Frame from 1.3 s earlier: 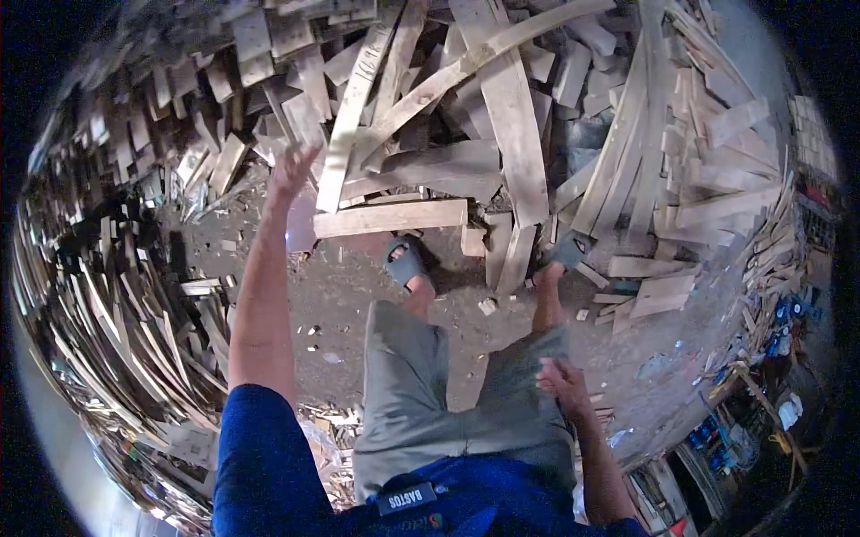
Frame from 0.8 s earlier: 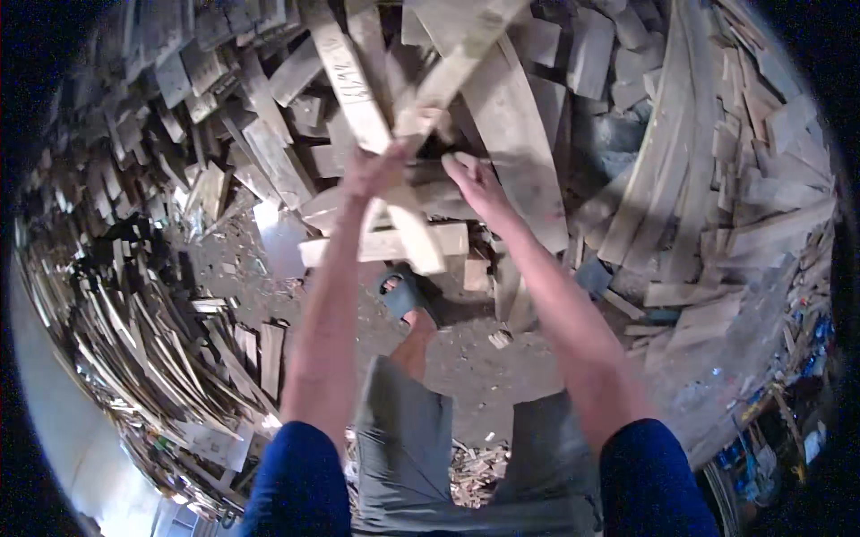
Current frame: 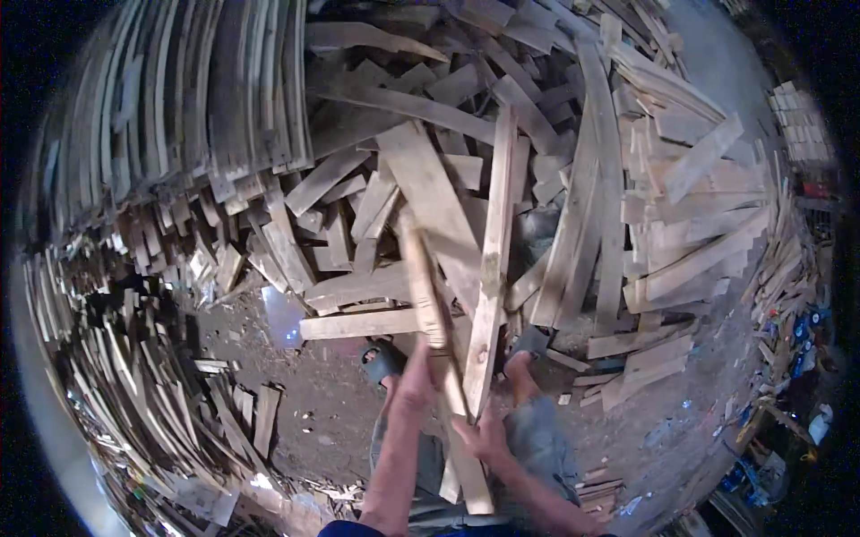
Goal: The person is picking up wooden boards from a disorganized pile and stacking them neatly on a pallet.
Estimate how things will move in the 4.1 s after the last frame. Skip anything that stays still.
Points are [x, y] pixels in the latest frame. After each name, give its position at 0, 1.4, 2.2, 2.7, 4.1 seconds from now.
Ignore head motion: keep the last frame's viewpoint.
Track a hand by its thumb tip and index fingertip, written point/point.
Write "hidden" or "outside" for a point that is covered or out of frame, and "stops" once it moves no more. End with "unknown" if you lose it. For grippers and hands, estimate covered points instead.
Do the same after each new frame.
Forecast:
wooden board with handwritten numbers: [430, 322] [351, 365] [157, 477] outside outside
long narrow board with bark patch: [492, 275] [377, 366] [223, 511] outside outside
wide pale wooden board: [433, 208] [465, 274] [213, 436] [248, 526] outside
left hand: [432, 332]/[456, 327] [323, 462]/[332, 454] outside/[154, 475] outside outside
right hand: [463, 419]/[491, 389] [446, 320]/[464, 317] [236, 528]/[197, 487] outside [244, 534]/[252, 518]

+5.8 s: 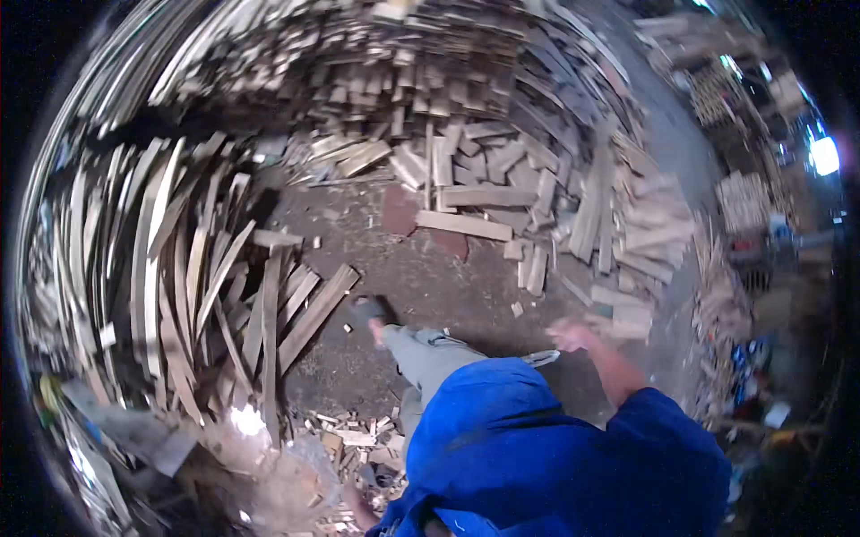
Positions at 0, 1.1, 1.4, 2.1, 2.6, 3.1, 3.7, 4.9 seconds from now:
bunch of long grey boards: [587, 208] [587, 208] [587, 208] [587, 208] [587, 208] [578, 225] [571, 206] [586, 178]
long flat grey-brown board: [607, 222] [607, 222] [607, 222] [607, 222] [607, 222] [612, 235] [607, 225] [618, 193]
left hand: [342, 471]/[343, 469] [462, 395]/[464, 389] [520, 374]/[518, 370] [551, 238]/[541, 237] [524, 300]/[517, 302] [574, 243]/[564, 246] [563, 216]/[559, 215] [567, 212]/[552, 214]
right hand: [555, 325]/[553, 332] [615, 429]/[609, 432] [595, 443]/[594, 442] [646, 332]/[640, 334] [617, 293]/[618, 297] [610, 254]/[607, 261] [599, 250]/[594, 259] [602, 222]/[610, 227]

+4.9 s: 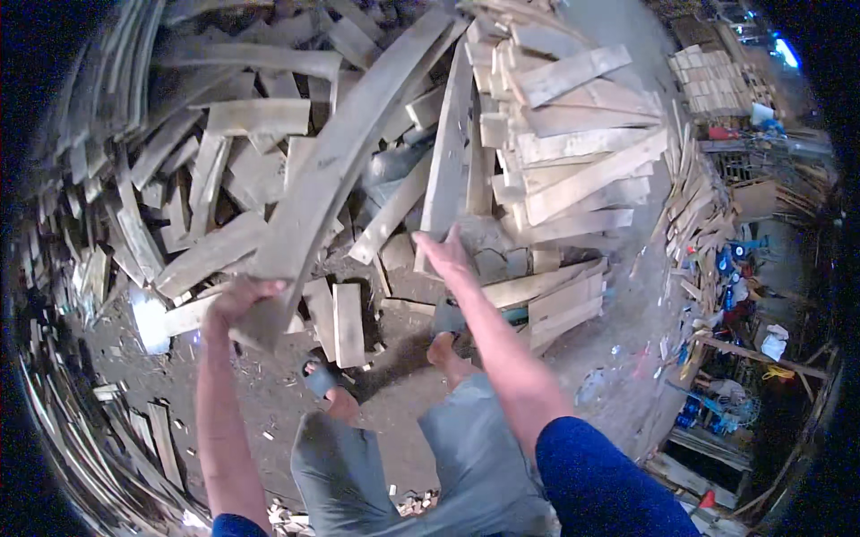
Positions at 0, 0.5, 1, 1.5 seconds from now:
bunch of long grey boards: [336, 154] [288, 394] hidden outside
long flat grey-brown board: [450, 148] [544, 174] hidden outside
left hand: [286, 288]/[279, 282] [328, 457]/[323, 439] [298, 502]/[316, 495] [336, 532]/[339, 516]
right hand: [422, 231]/[460, 219] [527, 254]/[508, 265] [545, 527]/[459, 519] outside/[466, 526]

